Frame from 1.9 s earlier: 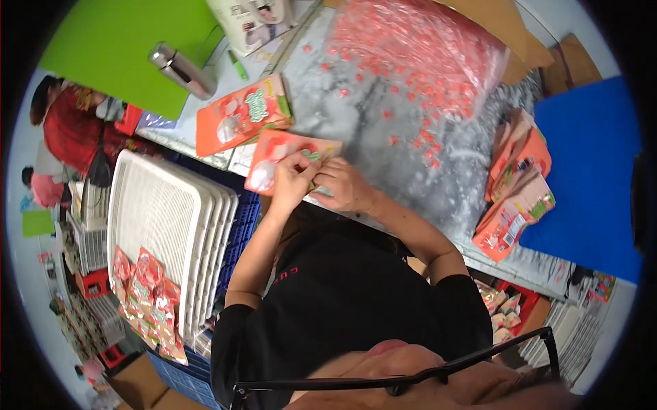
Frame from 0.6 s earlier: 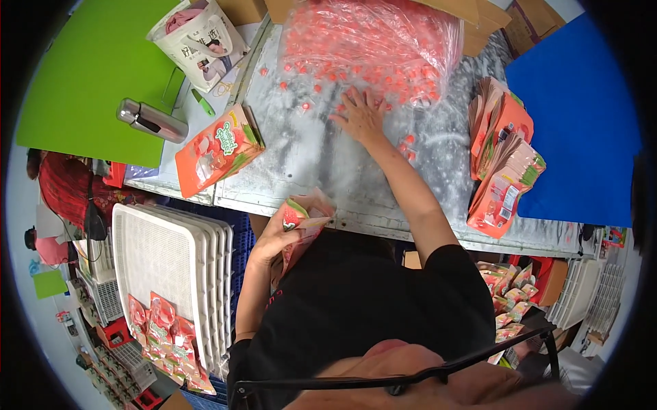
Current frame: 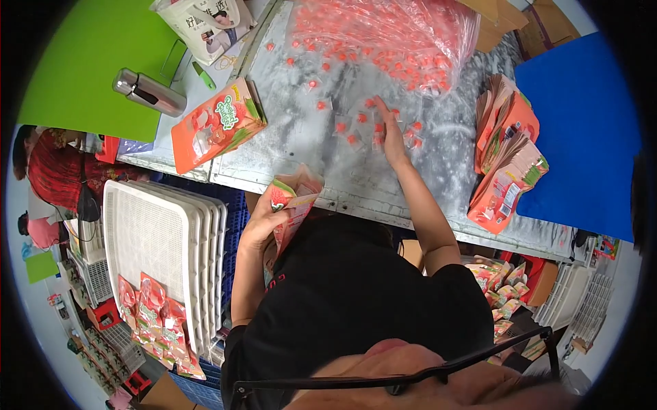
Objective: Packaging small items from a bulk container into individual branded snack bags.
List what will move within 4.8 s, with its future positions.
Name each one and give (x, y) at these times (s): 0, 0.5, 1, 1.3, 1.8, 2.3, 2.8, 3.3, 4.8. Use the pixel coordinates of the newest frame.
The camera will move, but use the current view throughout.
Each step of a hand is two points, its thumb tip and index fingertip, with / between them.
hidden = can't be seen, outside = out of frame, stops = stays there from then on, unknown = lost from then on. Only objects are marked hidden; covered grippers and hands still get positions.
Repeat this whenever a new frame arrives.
orange-pink branded snack pouch: (291, 208) (291, 209) (287, 210) (288, 210) (289, 208) (292, 181) (290, 169) (293, 167) (268, 184)
handful of wrapped red candies: (368, 125) (368, 124) (370, 124) (370, 128) (366, 129) (352, 135) (339, 144) (313, 162) hidden
left hand: (287, 215)/(292, 181) (289, 215)/(291, 180) (286, 216)/(289, 181) (287, 215)/(289, 180) (285, 217)/(288, 178) (298, 196)/(294, 155) (310, 186)/(296, 143) (320, 186)/(304, 143) (284, 189)/(251, 160)
right hand: (394, 110)/(377, 98) (378, 98)/(374, 86) (378, 101)/(378, 91) (373, 123)/(382, 106) (352, 134)/(359, 101) (338, 140)/(339, 135) (351, 120)/(331, 122) (308, 167)/(300, 135) (372, 111)/(360, 98)

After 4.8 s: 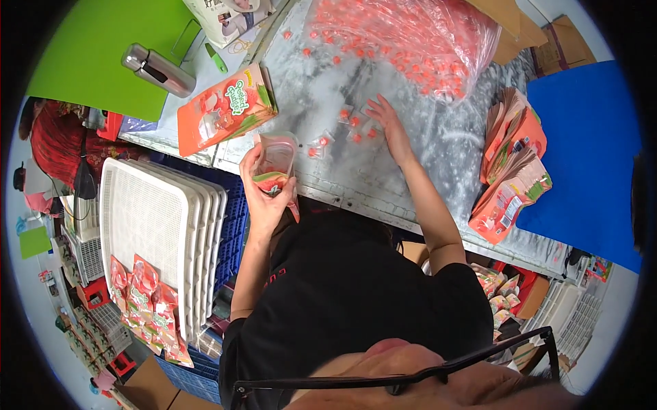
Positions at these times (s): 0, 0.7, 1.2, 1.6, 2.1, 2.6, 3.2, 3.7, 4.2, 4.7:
orange-pink branded snack pouch: (275, 174) (285, 171) (281, 156) (303, 150) (318, 142) (315, 148) (286, 159) (278, 165) (275, 167) (281, 140)
handful of wrapped red candies: (349, 129) (330, 139) (330, 144) (331, 133) (332, 132) hidden hidden hidden hidden hidden
handful of wrapped red candies: hidden hidden hidden hidden hidden hidden (369, 107) (366, 118) (363, 116) (334, 116)
left hand: (291, 181)/(259, 149) (300, 183)/(269, 144) (314, 171)/(292, 131) (328, 168)/(299, 123) (340, 161)/(306, 115) (334, 167)/(293, 123) (310, 173)/(267, 135) (302, 177)/(259, 142) (297, 178)/(255, 145) (290, 149)/(268, 123)
right hand: (386, 110)/(375, 97) (322, 146)/(316, 137) (326, 147)/(319, 139) (336, 103)/(321, 103) (351, 105)/(328, 92) (387, 89)/(380, 76) (394, 113)/(403, 93) (367, 125)/(370, 101) (355, 121)/(356, 100) (322, 127)/(328, 122)

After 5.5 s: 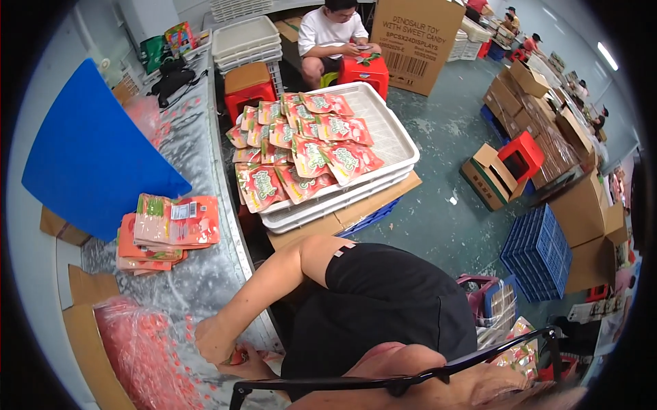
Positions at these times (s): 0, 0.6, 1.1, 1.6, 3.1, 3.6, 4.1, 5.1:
orange-pink branded snack pouch: (242, 357) (240, 351) (245, 349) (243, 354) (258, 349) (242, 361) (261, 386) outside
left hand: (240, 346)/(223, 351) (230, 339)/(205, 350) (229, 342)/(208, 352) (232, 342)/(203, 361) (241, 349)/(218, 359) (215, 364)/(204, 362) (251, 395)/(243, 390) outside
right hand: (221, 359)/(217, 351) (204, 359)/(199, 352) (205, 361)/(202, 360) (209, 378)/(206, 371) (239, 359)/(229, 361) (210, 366)/(196, 357) (226, 371)/(227, 370) outside

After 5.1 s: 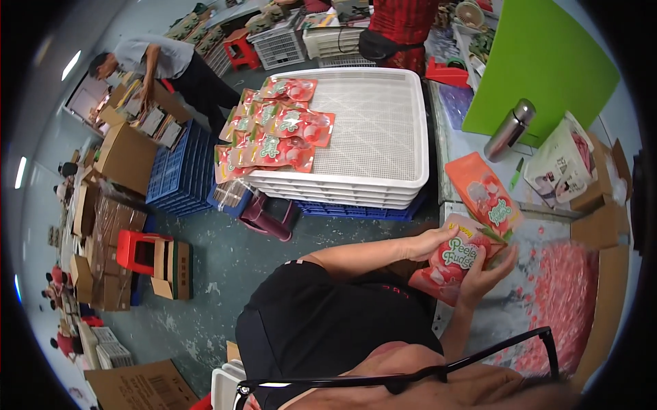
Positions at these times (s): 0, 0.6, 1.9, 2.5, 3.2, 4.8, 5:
orange-pink branded snack pouch: (455, 260) (452, 193) (291, 90) (293, 96) stops
orange-pink branded snack pouch: (485, 195) (485, 195) (485, 195) (485, 195) (531, 219) (446, 215) (413, 228)
left hand: (456, 224)/(469, 237) (427, 168)/(452, 175) (319, 102)/(313, 88) (504, 236)/(500, 224) (499, 228)/(490, 225) (470, 285)/(487, 279) (445, 295)/(479, 293)
right hand: (484, 248)/(506, 242) (476, 194)/(487, 176) (487, 254)/(486, 249) (481, 297)/(480, 292) (483, 281)/(482, 276) (448, 277)/(452, 267) (450, 285)/(448, 279)

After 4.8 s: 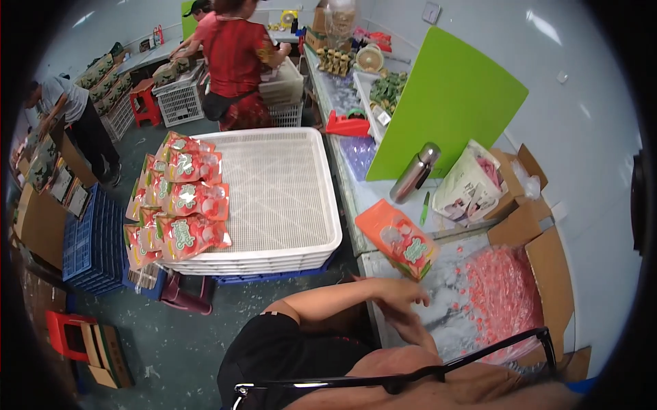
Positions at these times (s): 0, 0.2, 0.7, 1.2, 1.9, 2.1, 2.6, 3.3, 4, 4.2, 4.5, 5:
orange-pink branded snack pouch: (390, 307) (383, 318) (400, 302) (396, 303) (391, 305) (388, 302) (381, 300) (382, 296) (385, 291) (384, 291) (381, 290) (377, 288)
translucent purple plastic tray: (358, 155) (358, 155) (358, 155) (358, 155) (353, 147) (343, 135) (345, 112) (346, 120) (347, 120) (354, 115) (354, 121) (322, 125)
left hand: (408, 319)/(422, 307) (388, 337)/(419, 321) (380, 181)/(379, 189) (357, 172)/(350, 171) (350, 159)/(340, 161) (346, 141)/(334, 142) (356, 128)/(344, 128) (354, 135)/(345, 135) (355, 136)/(344, 135) (360, 135)/(347, 131) (368, 139)/(357, 131) (340, 146)/(340, 144)
right hand: (383, 317)/(383, 306) (389, 325)/(384, 319) (411, 316)/(406, 314) (414, 319)/(408, 316) (407, 317)/(401, 316) (404, 318)/(400, 318) (398, 312)/(388, 308) (398, 312)/(390, 309) (400, 315)/(394, 309) unknown

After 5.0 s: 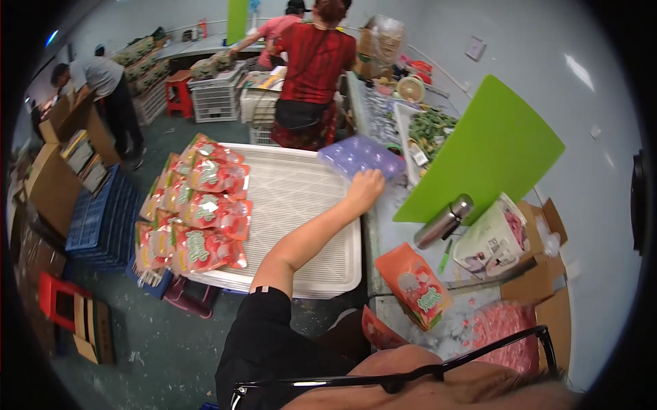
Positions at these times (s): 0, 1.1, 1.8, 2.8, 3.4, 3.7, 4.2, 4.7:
orange-pink branded snack pouch: (385, 332) (391, 341) (372, 371) (379, 364) (374, 357) (373, 354) (399, 360) (411, 358)
translucent purple plastic tray: (361, 160) (384, 189) (384, 195) stops
left hand: (376, 184)/(376, 183) (378, 221)/(377, 214) (373, 378)/(384, 379) (381, 367)/(388, 355) (374, 361)/(385, 347) (373, 357)/(386, 342) (388, 367)/(413, 347) (398, 371)/(429, 353)
right hand: (393, 353)/(388, 346) (396, 356)/(389, 348) (383, 385)/(387, 384) (455, 388)/(458, 374) (427, 371)/(438, 363) (441, 374)/(448, 362) (421, 362)/(425, 361) (455, 370)/(453, 364)

